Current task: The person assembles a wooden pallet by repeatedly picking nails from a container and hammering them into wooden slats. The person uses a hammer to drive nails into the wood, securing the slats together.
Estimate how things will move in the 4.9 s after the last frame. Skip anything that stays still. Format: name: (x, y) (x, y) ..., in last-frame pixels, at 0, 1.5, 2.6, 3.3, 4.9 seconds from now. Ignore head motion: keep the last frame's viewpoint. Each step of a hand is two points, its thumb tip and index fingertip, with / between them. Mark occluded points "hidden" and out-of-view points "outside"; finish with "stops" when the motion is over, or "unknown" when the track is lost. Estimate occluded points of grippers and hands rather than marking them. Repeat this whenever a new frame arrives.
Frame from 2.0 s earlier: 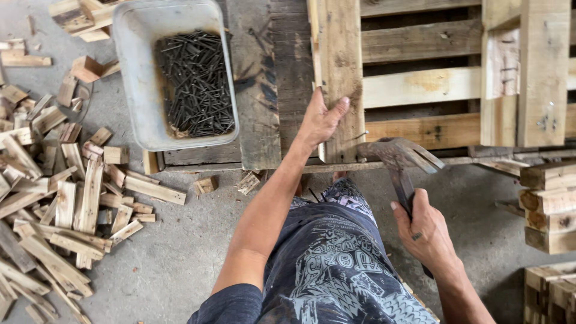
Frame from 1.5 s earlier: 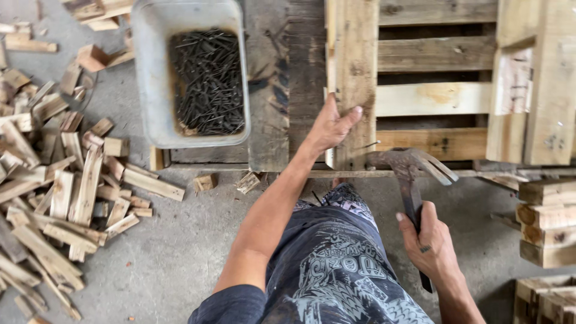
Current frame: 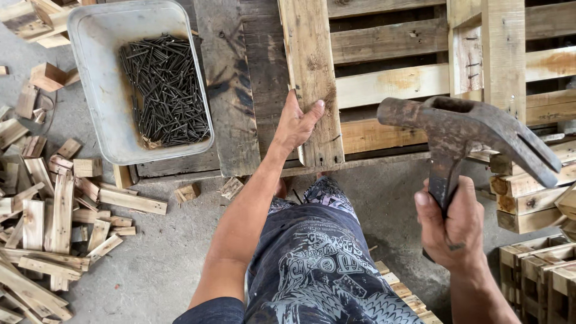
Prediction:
claw hammer: (447, 160) (542, 227) (466, 109) (388, 141) (340, 132)
left hand: (324, 102)/(310, 87) (326, 96)/(314, 85) (311, 85)/(297, 65) (248, 97)/(231, 82) (260, 84)/(245, 76)
right hand: (416, 196)/(425, 194) (544, 209)/(536, 198) (431, 147)/(430, 149) (380, 164)/(380, 164) (360, 148)/(367, 142)

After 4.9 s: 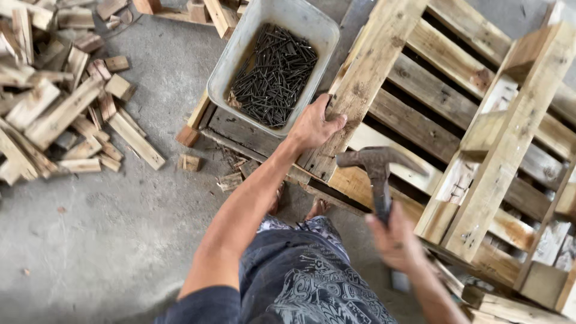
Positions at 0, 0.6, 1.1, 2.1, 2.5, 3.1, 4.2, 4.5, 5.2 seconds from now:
claw hammer: (381, 193) (416, 187) (386, 183) (369, 179) (383, 187) (381, 189) (403, 87) (378, 75) outside
left hand: (347, 120)/(336, 107) (346, 116)/(335, 99) (340, 107)/(323, 92) (339, 110)/(326, 100) (347, 117)/(335, 105) (262, 105)/(263, 104) outside outside outside
right hand: (391, 216)/(399, 214) (412, 209)/(411, 205) (385, 208)/(392, 206) (372, 199)/(380, 197) (383, 200)/(392, 202) (375, 206)/(386, 211) (394, 84)/(390, 93) (370, 68)/(368, 77) outside

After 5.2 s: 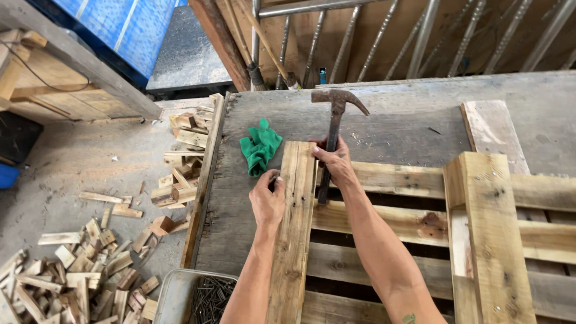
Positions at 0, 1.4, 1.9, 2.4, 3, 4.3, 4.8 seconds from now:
claw hammer: (333, 135) (382, 111) (371, 121) (353, 130) (357, 119) (372, 114) (382, 183)
dark steel nail: (273, 182) (312, 168) (304, 170) (291, 146) (302, 147) hidden hidden
left hand: (280, 177)/(276, 171) (316, 170)/(310, 164) (308, 168)/(300, 161) (297, 145)/(298, 137) (302, 147)/(301, 142) (344, 187)/(307, 163) (338, 178)/(308, 166)
right hand: (312, 145)/(323, 137) (367, 134)/(373, 124) (355, 139)/(362, 129) (335, 144)/(345, 137) (349, 139)/(355, 142) (360, 139)/(367, 139) (376, 171)/(373, 181)

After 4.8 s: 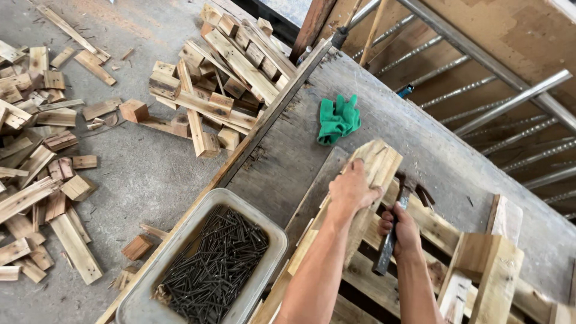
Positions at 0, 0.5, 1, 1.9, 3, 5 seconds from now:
claw hammer: (397, 214) (515, 188) (468, 173) (395, 182) (389, 181) (374, 183)
left hand: (382, 192)/(357, 163) (370, 188)/(341, 155) (367, 185)/(341, 153) (362, 181)/(344, 153) (366, 177)/(339, 158) (208, 199)/(209, 200)
right hand: (399, 202)/(391, 209) (496, 191)/(499, 185) (455, 191)/(461, 195) (386, 181)/(400, 181) (379, 180)/(393, 175) (351, 186)/(359, 187)

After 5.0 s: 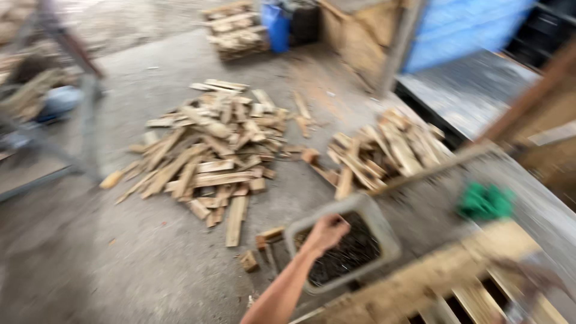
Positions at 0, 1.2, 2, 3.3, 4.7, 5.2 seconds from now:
claw hammer: (527, 302) outside outside outside outside outside
left hand: (348, 224)/(347, 226) (523, 257)/(522, 252) (447, 295)/(451, 292) (463, 291)/(465, 282) (469, 289)/(469, 285) (474, 282)/(471, 279)
right hand: (492, 290)/(503, 299) outside outside (523, 314)/outside outside outside

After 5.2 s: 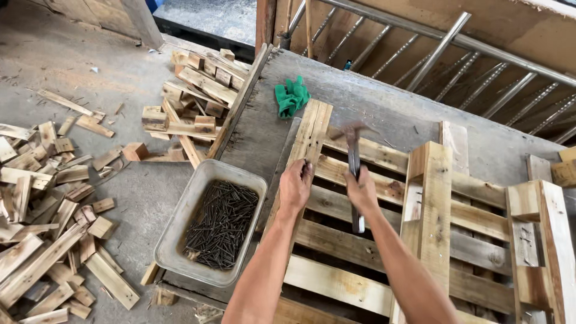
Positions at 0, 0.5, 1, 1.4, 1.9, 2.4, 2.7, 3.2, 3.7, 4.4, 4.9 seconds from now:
claw hammer: (355, 167) (353, 253) (351, 258) (349, 253) (362, 227) (352, 169) (342, 171) (350, 181) (333, 200) (352, 195) (325, 214)
dark steel nail: hidden (247, 183) (286, 176) (286, 179) (284, 166) (288, 172) (292, 170) hidden hidden hidden hidden
left hand: (309, 163)/(307, 161) (259, 181)/(251, 177) (284, 170)/(284, 169) (287, 178)/(286, 179) (291, 166)/(289, 161) (294, 170)/(293, 165) (295, 174)/(288, 166) (299, 206)/(283, 200) (295, 210)/(282, 203) (290, 208)/(278, 202) (288, 212)/(277, 203)
right hand: (346, 169)/(353, 176) (345, 258)/(349, 265) (351, 258)/(342, 261) (347, 248)/(340, 252) (355, 230)/(355, 235) (343, 185)/(349, 184) (340, 188)/(345, 188) (342, 189)/(348, 188) (332, 200)/(338, 195) (352, 212)/(357, 208) (324, 221)/(330, 220)

